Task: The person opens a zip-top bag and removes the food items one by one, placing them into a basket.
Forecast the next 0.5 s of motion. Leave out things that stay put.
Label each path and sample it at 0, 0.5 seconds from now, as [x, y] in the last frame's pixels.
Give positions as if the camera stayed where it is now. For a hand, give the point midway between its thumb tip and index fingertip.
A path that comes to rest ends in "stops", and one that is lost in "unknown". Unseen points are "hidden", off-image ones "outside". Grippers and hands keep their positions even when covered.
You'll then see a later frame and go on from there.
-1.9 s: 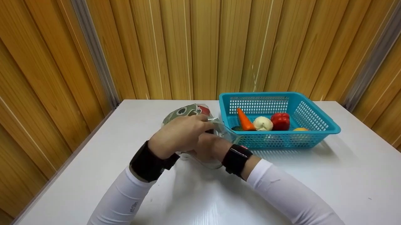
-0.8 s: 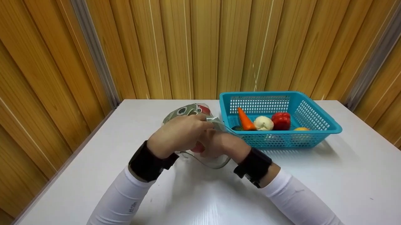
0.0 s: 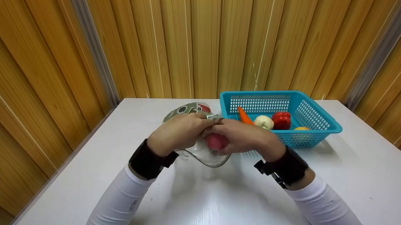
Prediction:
pinkish-red round fruit: [217, 141] [237, 128]
right hand: [214, 147] [233, 137]

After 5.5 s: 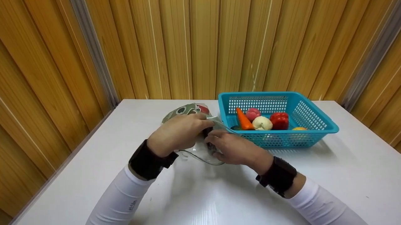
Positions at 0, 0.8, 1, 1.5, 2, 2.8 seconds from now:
right hand: [213, 150] [206, 145] stops

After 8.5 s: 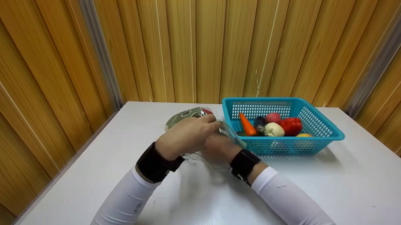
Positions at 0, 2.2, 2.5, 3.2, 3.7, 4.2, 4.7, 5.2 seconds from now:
yellow-orange round fruit: hidden hidden hidden [209, 150] [214, 149] [218, 150] [213, 154] [214, 155]
green chili pepper: hidden hidden hidden [200, 143] [206, 139] [210, 141] [206, 144] [202, 147]
left hand: [214, 135] [219, 142] [213, 138] [208, 130] [204, 127] [202, 130] [209, 131] [210, 134]

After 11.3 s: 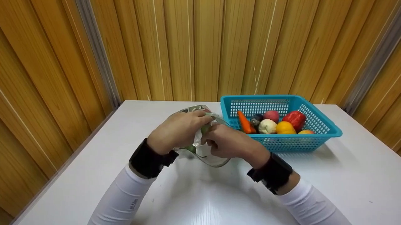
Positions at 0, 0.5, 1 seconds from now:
green chili pepper: [206, 129] [219, 128] [239, 130]
right hand: [211, 148] [225, 145] [247, 133]

